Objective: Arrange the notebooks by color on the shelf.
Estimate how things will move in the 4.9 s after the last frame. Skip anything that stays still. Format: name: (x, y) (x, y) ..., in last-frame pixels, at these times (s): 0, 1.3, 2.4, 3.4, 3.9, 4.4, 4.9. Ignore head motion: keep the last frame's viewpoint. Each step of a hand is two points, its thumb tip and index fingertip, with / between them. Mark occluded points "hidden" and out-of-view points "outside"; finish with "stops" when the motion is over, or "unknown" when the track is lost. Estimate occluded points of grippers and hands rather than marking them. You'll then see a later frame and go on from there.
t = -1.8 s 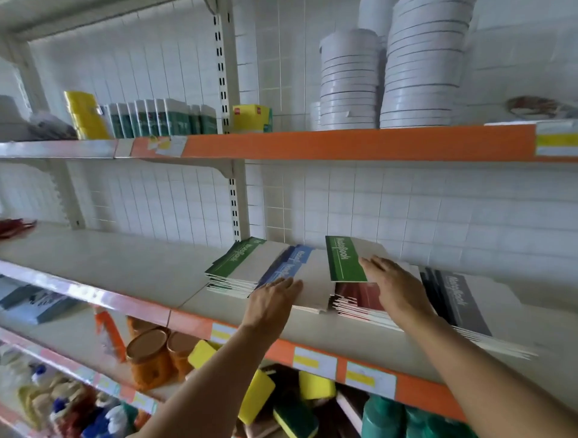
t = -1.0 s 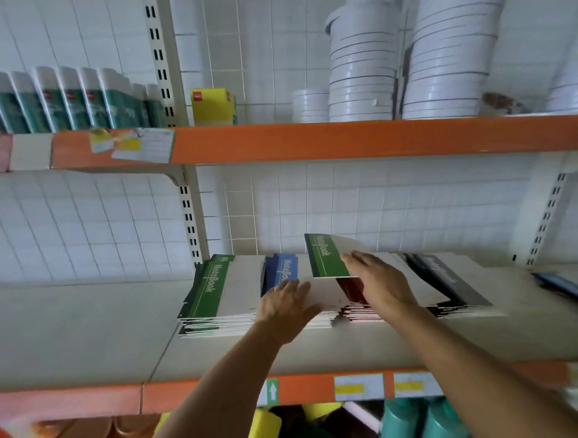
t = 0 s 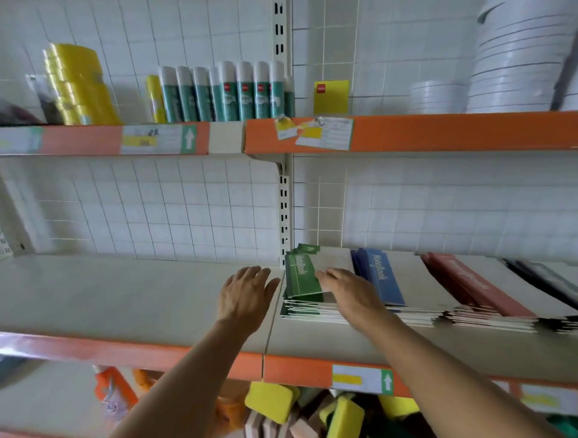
green and white notebook: (321, 275) (305, 267) stops
left hand: (276, 277)/(267, 278) outside outside outside outside outside outside
right hand: (343, 285)/(315, 262) outside outside outside outside outside outside

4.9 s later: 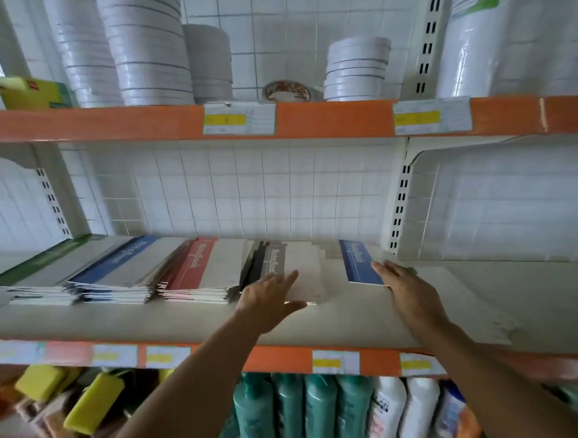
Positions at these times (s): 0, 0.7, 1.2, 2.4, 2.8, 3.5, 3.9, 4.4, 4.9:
blue and white notebook: (372, 262) (289, 261) (166, 247) (141, 258) stops
gray and white notebook: (456, 303) (456, 303) (456, 303) (456, 303) (456, 303) (456, 303) (456, 303) (441, 295) (454, 279)
green and white notebook: hidden (403, 272) (403, 272) (403, 272) (403, 272) (403, 272) (403, 272) (403, 272) (433, 305)
left hand: (303, 298)/(296, 266) (216, 307)/(207, 295) (97, 291)/(98, 282) (95, 270)/(106, 266) (205, 299)/(211, 295) (396, 332)/(390, 317) (408, 309)/(402, 298) (411, 300)/(403, 291) (449, 331)/(440, 290)
right hand: (400, 283)/(377, 252) (315, 290)/(282, 250) (168, 265)/(137, 235) (117, 275)/(142, 255) (242, 310)/(266, 286) (470, 358)/(468, 325) (449, 333)/(451, 298) (442, 321)/(445, 313) (492, 299)/(458, 265)

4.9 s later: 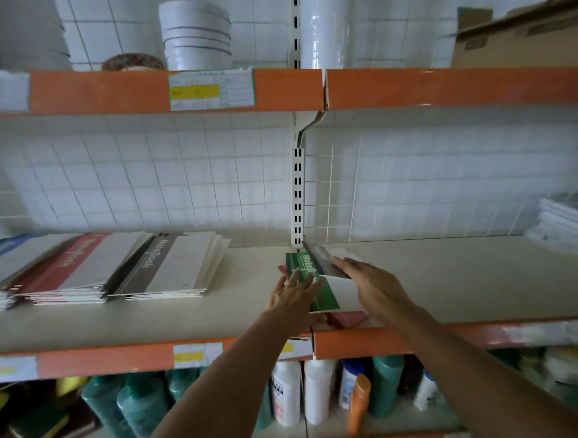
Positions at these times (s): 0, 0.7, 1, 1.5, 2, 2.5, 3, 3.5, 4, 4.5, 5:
gray and white notebook: (336, 261) (347, 255) (338, 252) (247, 236) (162, 262) stops
green and white notebook: (330, 287) (332, 285) (321, 284) (196, 269) (54, 281) outside outside outside outside stops
left hand: (324, 312)/(323, 273) (309, 308)/(314, 298) (298, 301)/(308, 289) (151, 301)/(178, 286) outside/(9, 300) outside outside outside outside outside/(41, 306) (176, 341)/(191, 321)
right hand: (361, 279)/(333, 248) (380, 278)/(350, 243) (371, 278)/(347, 237) (274, 261)/(241, 226) (160, 282)/(137, 257) (113, 281)/(142, 266) (31, 276)/(66, 270) (16, 268)/(54, 261) (41, 283)/(59, 272) (108, 337)/(151, 323) (252, 361)/(273, 321)

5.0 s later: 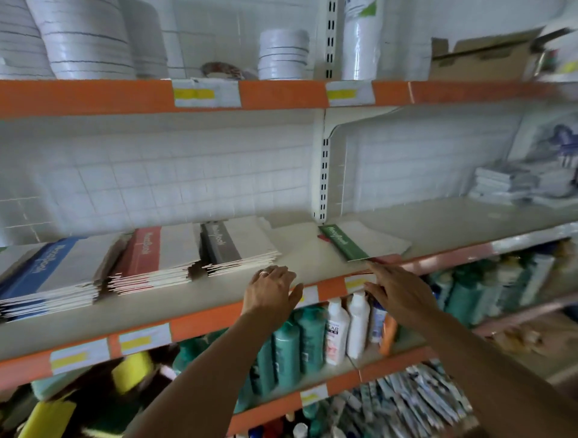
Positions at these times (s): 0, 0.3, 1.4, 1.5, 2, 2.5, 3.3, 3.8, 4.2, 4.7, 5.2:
green and white notebook: (363, 240) (363, 240) (371, 225) (374, 226) (370, 227) (365, 217) (274, 215) (239, 227) (216, 223) (96, 233) outside
red and white notebook: hidden hidden (364, 241) (364, 241) (352, 236) (347, 238) (197, 244) (155, 249) (164, 249) stops
left hand: (300, 281)/(296, 271) (331, 255)/(328, 247) (393, 253)/(380, 243) (395, 256)/(378, 247) (368, 248)/(364, 238) (345, 242)/(348, 237) (193, 270)/(203, 259) (141, 272)/(160, 260) (158, 265)/(148, 247) outside outside
right hand: (362, 279)/(363, 255) (377, 259)/(380, 239) (398, 227)/(378, 210) (400, 231)/(381, 213) (382, 236)/(372, 224) (391, 226)/(371, 204) (303, 227)/(275, 203) (264, 258)/(232, 233) (226, 235)/(197, 213) (90, 248)/(45, 225) outside

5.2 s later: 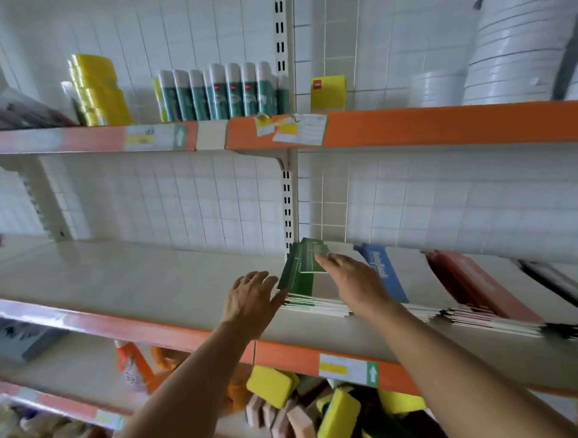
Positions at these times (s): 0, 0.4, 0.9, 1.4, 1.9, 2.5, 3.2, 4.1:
red and white notebook: outside outside outside outside outside outside outside (557, 259)
left hand: (286, 288)/(276, 284) (279, 261)/(274, 258) (323, 267)/(320, 260) (523, 308)/(497, 299) outside outside outside (530, 279)/(508, 268)
right hand: (344, 273)/(316, 246) (304, 279)/(301, 261) (354, 280)/(365, 263) outside outside outside outside outside/(569, 248)

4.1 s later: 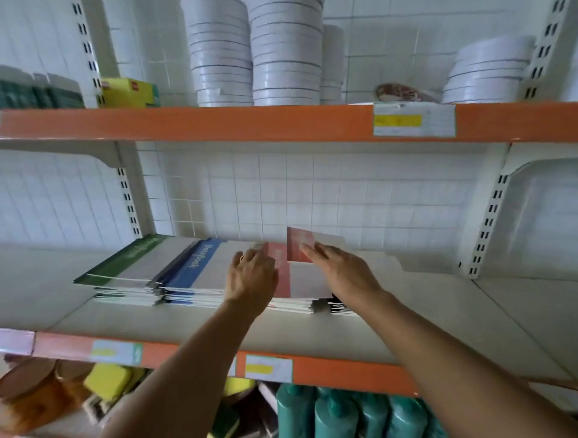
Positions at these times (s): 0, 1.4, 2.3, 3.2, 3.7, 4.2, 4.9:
red and white notebook: (314, 246) (287, 268) stops
stack of gray and white notebooks: (375, 280) (375, 280) (368, 283) (405, 282) (430, 259) (432, 271) (439, 272)
left hand: (279, 262)/(277, 254) (361, 272)/(347, 267) (351, 287)/(343, 296) (401, 270)/(393, 280) (423, 274)/(415, 251) (444, 262)/(415, 238) (440, 262)/(419, 233)
right hand: (339, 264)/(303, 235) (384, 279)/(395, 277) (382, 281)/(405, 272) (422, 286)/(427, 289) (458, 263)/(450, 258) (495, 219)/(467, 232) (421, 210)/(428, 187)

